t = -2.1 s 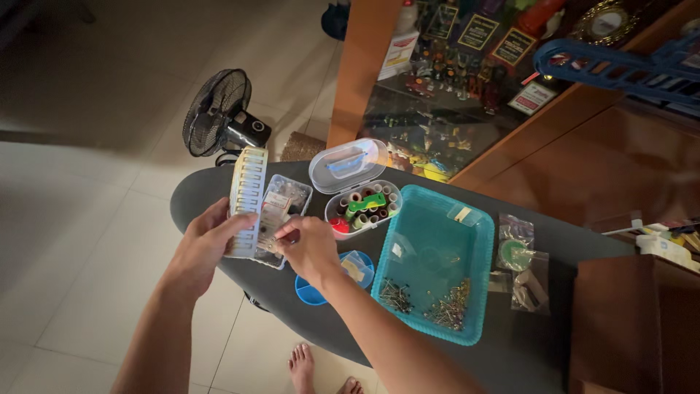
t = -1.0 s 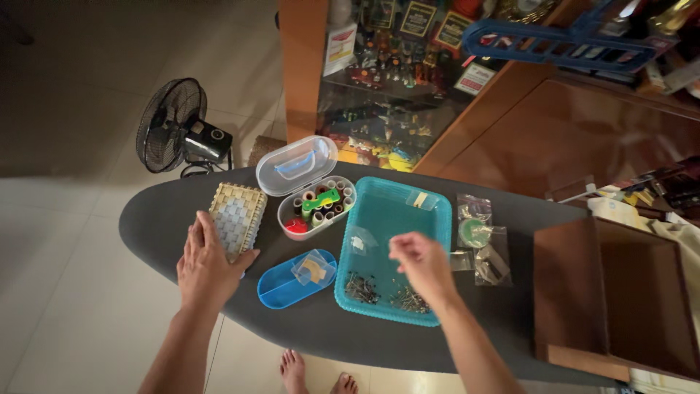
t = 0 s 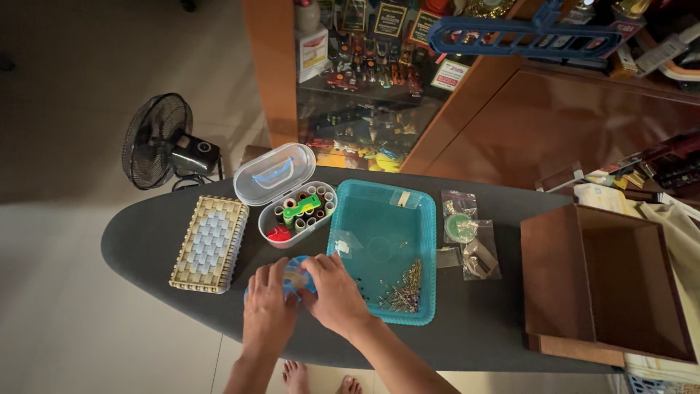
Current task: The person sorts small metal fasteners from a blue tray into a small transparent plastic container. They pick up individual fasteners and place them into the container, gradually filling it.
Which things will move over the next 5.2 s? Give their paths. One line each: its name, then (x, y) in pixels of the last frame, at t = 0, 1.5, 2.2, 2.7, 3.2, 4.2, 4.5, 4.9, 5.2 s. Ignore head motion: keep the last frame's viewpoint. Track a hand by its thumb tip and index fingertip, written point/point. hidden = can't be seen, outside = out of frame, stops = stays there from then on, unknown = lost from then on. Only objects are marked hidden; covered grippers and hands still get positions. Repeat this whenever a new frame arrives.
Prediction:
small clear bag with beige pieces: (297, 278) (381, 213) (387, 215) stops
small transparent plastic container: (447, 257) (447, 257) (459, 253) (437, 230) (344, 251) (310, 276) (318, 274) (327, 275) (326, 275)
left hand: (291, 296)/(283, 260) (356, 221)/(357, 205) (400, 212)/(399, 209) (382, 218)/(385, 209) (326, 251)/(344, 242) (283, 278)/(314, 265) (288, 277)/(317, 262) (295, 277)/(324, 263) (297, 278)/(324, 264)
right hand: (301, 292)/(302, 268) (406, 197)/(404, 195) (459, 261)/(451, 231) (432, 244)/(436, 212) (352, 278)/(356, 245) (366, 295)/(369, 291) (362, 284)/(356, 275) (361, 284)/(363, 279) (366, 286)/(371, 286)

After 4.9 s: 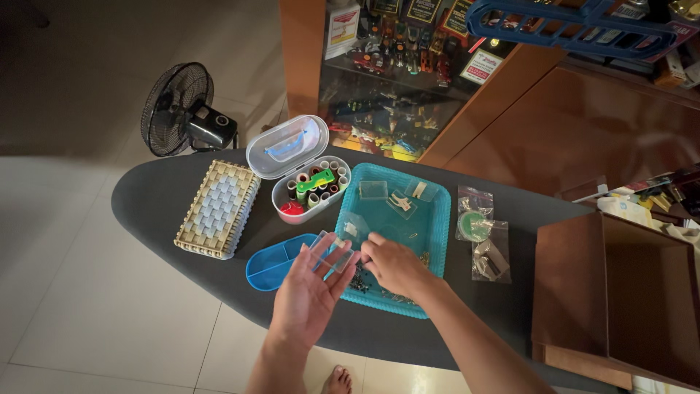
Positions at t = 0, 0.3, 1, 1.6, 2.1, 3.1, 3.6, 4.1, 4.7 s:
small transparent plastic container: (334, 253) (333, 254) (327, 261) (327, 268) (312, 265) (313, 258) (320, 261) (330, 258) (319, 259)
left hand: (303, 247)/(333, 238) (305, 248)/(333, 239) (296, 259)/(320, 244) (308, 260)/(331, 244) (288, 257)/(311, 241) (290, 255)/(313, 239) (295, 255)/(318, 237) (307, 251)/(331, 235) (293, 255)/(317, 239)
right hand: (367, 265)/(369, 261) (372, 267)/(377, 268) (384, 263)/(383, 256) (343, 275)/(341, 266) (371, 258)/(372, 247) (363, 273)/(367, 270) (374, 264)/(379, 256) (343, 269)/(344, 258) (365, 278)/(366, 267)

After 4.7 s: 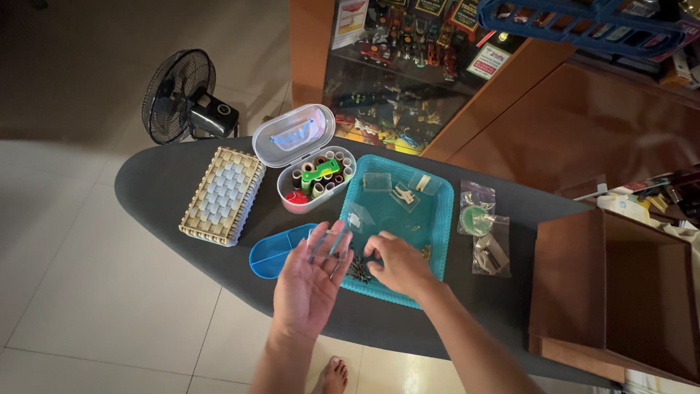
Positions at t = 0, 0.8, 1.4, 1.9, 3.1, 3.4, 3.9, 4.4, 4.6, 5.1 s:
left hand: (302, 241)/(326, 226) (308, 240)/(331, 225) (307, 240)/(329, 226) (310, 239)/(333, 225) (290, 240)/(315, 226) (297, 240)/(322, 224) (299, 238)/(323, 223) (312, 236)/(337, 222) (323, 233)/(349, 221) (307, 233)/(333, 221)
right hand: (371, 266)/(372, 256) (368, 267)/(372, 262) (371, 265)/(378, 260) (386, 243)/(386, 234) (358, 246)/(353, 239) (356, 247)/(354, 238) (364, 245)/(367, 242) (381, 244)/(381, 233) (357, 249)/(354, 240) (378, 238)/(381, 228)

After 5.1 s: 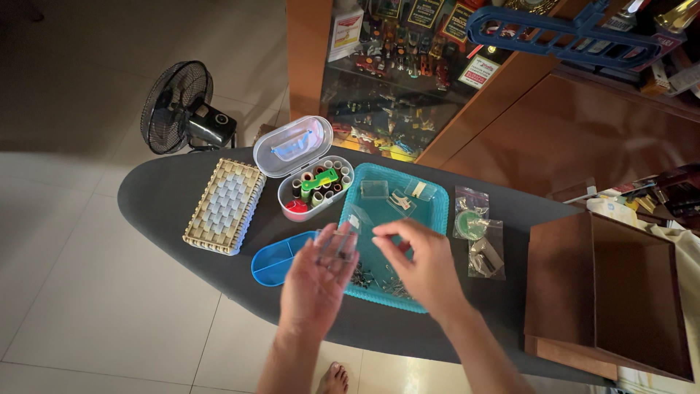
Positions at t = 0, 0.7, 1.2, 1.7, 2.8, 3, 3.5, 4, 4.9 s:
small transparent plastic container: (337, 248) (322, 252) (322, 252) (329, 250) (349, 245) (349, 243) (357, 239) (364, 242) (367, 239)
left hand: (308, 240)/(333, 228) (294, 248)/(320, 233) (294, 247)/(319, 233) (303, 246)/(326, 230) (323, 239)/(349, 225) (323, 238)/(349, 224) (334, 236)/(363, 223) (338, 237)/(364, 225) (343, 236)/(367, 221)
right hand: (379, 244)/(381, 234) (360, 282)/(372, 279) (362, 273)/(369, 271) (379, 259)/(374, 267) (386, 234)/(385, 224) (372, 250)/(377, 242) (370, 264)/(370, 260) (397, 246)/(401, 244) (369, 252)/(374, 238)

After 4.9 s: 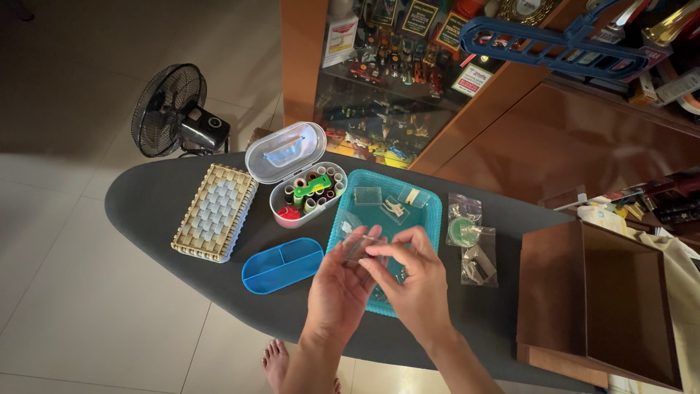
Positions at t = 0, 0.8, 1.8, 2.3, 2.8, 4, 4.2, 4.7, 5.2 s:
small transparent plastic container: (362, 248) (321, 252) (323, 250) (329, 249) (339, 251) (327, 257) (327, 259) (334, 260) (337, 259)
left hand: (338, 245)/(363, 230) (295, 248)/(318, 234) (297, 247)/(320, 234) (302, 246)/(325, 230) (315, 247)/(341, 231) (299, 255)/(324, 238) (298, 254)/(322, 239) (306, 256)/(331, 241) (310, 255)/(336, 239)
right hand: (364, 263)/(369, 248) (359, 271)/(355, 259) (367, 268)/(374, 261) (371, 263)/(379, 262) (353, 261)/(362, 256) (363, 274)/(369, 272) (375, 273)/(381, 272) (360, 265)/(368, 261) (355, 266)/(359, 260)

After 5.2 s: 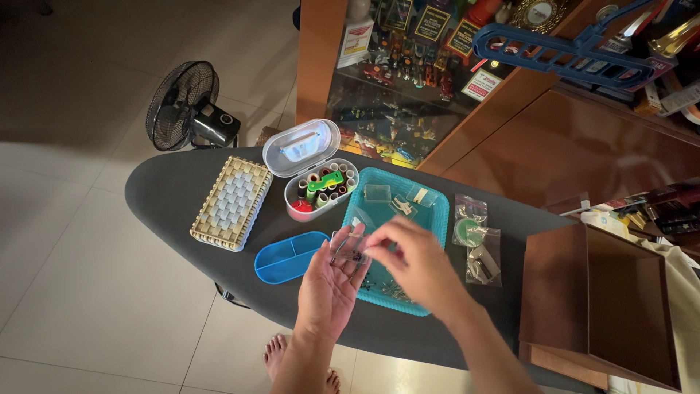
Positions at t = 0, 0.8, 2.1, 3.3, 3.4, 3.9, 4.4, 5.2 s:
small transparent plastic container: (349, 248) (340, 249) (345, 246) (331, 249) (332, 249) (340, 251) (334, 248) (329, 250)
left hand: (323, 243)/(348, 229) (312, 244)/(337, 230) (319, 242)/(342, 229) (306, 246)/(329, 231) (307, 245)/(330, 231) (318, 244)/(342, 231) (308, 244)/(332, 230) (305, 247)/(328, 233)
right hand: (368, 252)/(372, 247) (376, 268)/(381, 270) (382, 234)/(382, 229) (376, 259)/(376, 254) (382, 259)/(383, 254) (350, 257)/(353, 251) (375, 235)/(376, 232) (367, 256)/(368, 254)

